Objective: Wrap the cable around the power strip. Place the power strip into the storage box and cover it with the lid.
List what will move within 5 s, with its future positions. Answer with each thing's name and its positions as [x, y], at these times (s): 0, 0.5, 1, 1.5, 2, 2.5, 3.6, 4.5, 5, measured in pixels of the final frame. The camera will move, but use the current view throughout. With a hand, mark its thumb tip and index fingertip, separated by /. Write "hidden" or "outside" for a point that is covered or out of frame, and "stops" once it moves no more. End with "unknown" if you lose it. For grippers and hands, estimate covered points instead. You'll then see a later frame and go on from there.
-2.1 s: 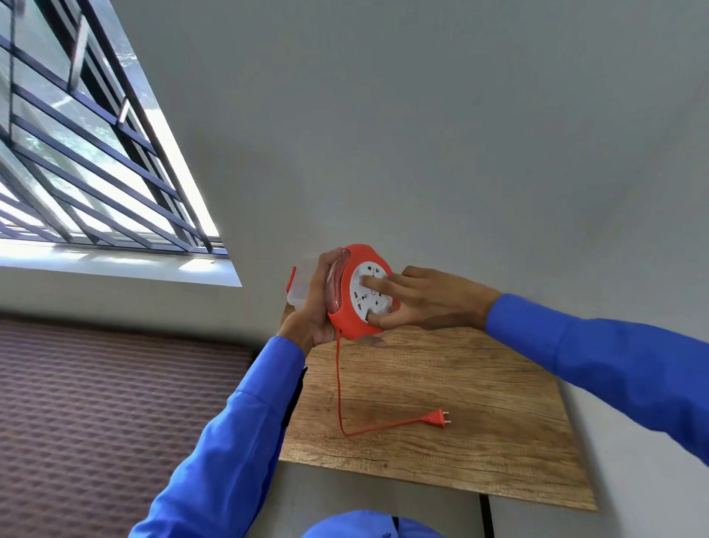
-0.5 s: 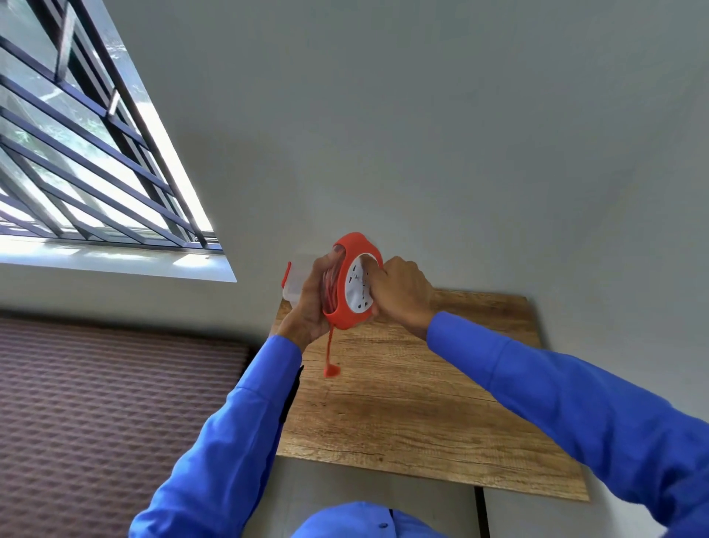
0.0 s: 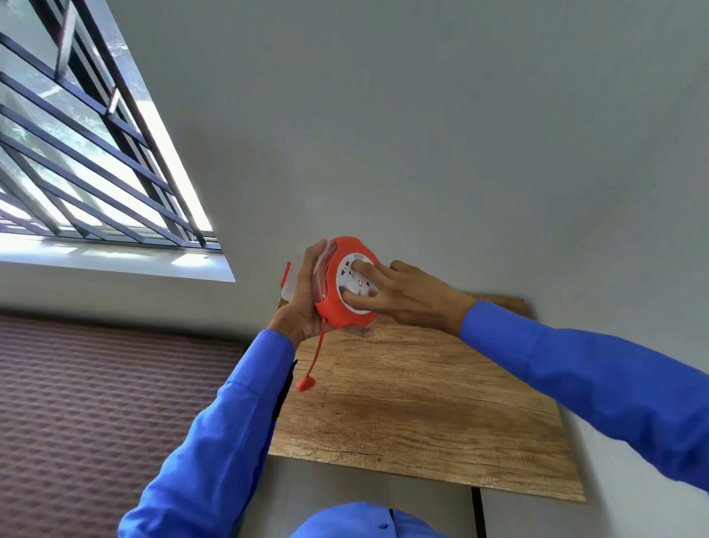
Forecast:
orange and white power strip reel: [348, 282] [349, 278] [350, 279] [351, 269] [346, 272] [364, 323] [379, 352] stops
clear plastic lid: [292, 277] [292, 277] [292, 277] [292, 277] [292, 277] [292, 277] [292, 277] [292, 277] [298, 223]
left hand: [337, 241]/[377, 271] [338, 238]/[377, 270] [338, 245]/[374, 261] [340, 240]/[375, 255] [314, 244]/[351, 254] [346, 324]/[352, 324] [314, 333]/[326, 345] [277, 269]/[280, 285] [290, 268]/[288, 276]
right hand: [383, 285]/[348, 287] [368, 296]/[343, 282] [344, 282]/[357, 259] [346, 254]/[364, 261] [378, 255]/[387, 254] [389, 335]/[387, 336] [411, 328]/[415, 333] [369, 285]/[365, 288] [369, 270]/[361, 274]

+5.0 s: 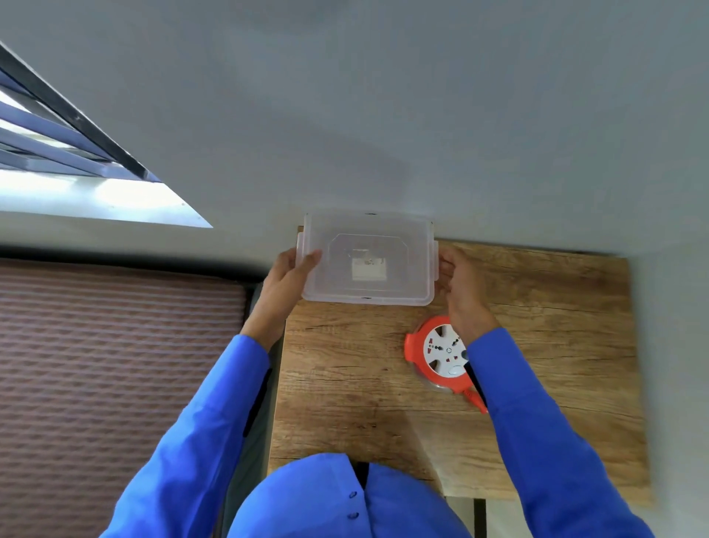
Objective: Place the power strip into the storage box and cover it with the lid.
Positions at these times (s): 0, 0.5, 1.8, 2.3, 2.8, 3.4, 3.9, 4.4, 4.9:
orange and white power strip reel: [442, 352] [442, 352] [442, 352] [442, 352] [445, 346] [443, 390] [384, 303] [365, 246] [366, 267]
clear plastic lid: [368, 258] [376, 257] [359, 362] [338, 388] [340, 371] stops
left hand: [314, 252]/[306, 251] [302, 227]/[325, 243] [267, 333]/[290, 338] [270, 386]/[260, 373] [273, 373]/[267, 365] [419, 387]/[415, 370] [355, 309]/[349, 301] [345, 228]/[326, 214] [334, 243]/[330, 241]
right hand: [443, 251]/[427, 252] [459, 262]/[446, 251] [444, 333]/[434, 340] [463, 385]/[469, 382] [459, 364]/[473, 365] [471, 388]/[473, 364] [448, 310]/[440, 285] [402, 246]/[411, 238] [393, 251]/[391, 256]

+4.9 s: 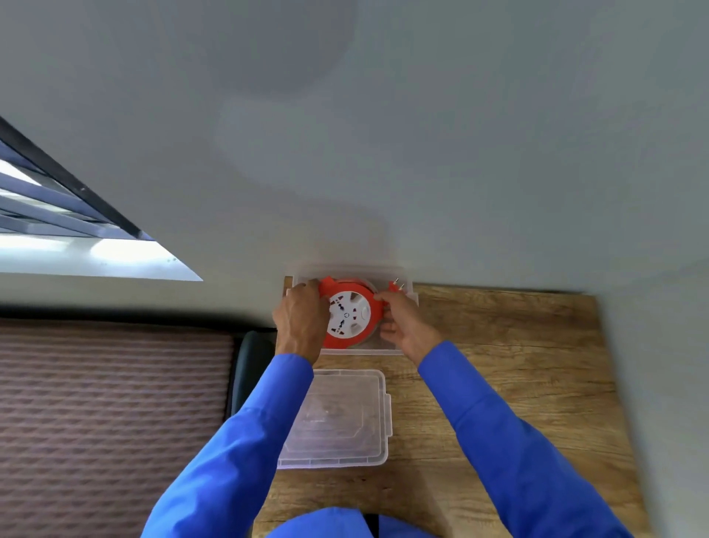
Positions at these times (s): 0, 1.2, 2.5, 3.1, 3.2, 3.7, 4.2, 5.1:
clear plastic lid: [330, 418] [335, 429] [357, 308] stops
left hand: [318, 292]/[314, 290] [245, 438]/[261, 434] [294, 306]/[282, 302] [284, 307]/[279, 302] [286, 308]/[280, 304] [288, 310]/[288, 306] [290, 310]/[297, 317] [291, 307]/[292, 302]
right hand: [373, 298]/[371, 303] [402, 426]/[395, 407] [414, 299]/[417, 304] [409, 301]/[409, 300] [410, 301]/[411, 299] [412, 304]/[414, 301] [413, 303]/[405, 311] [403, 306]/[411, 308]

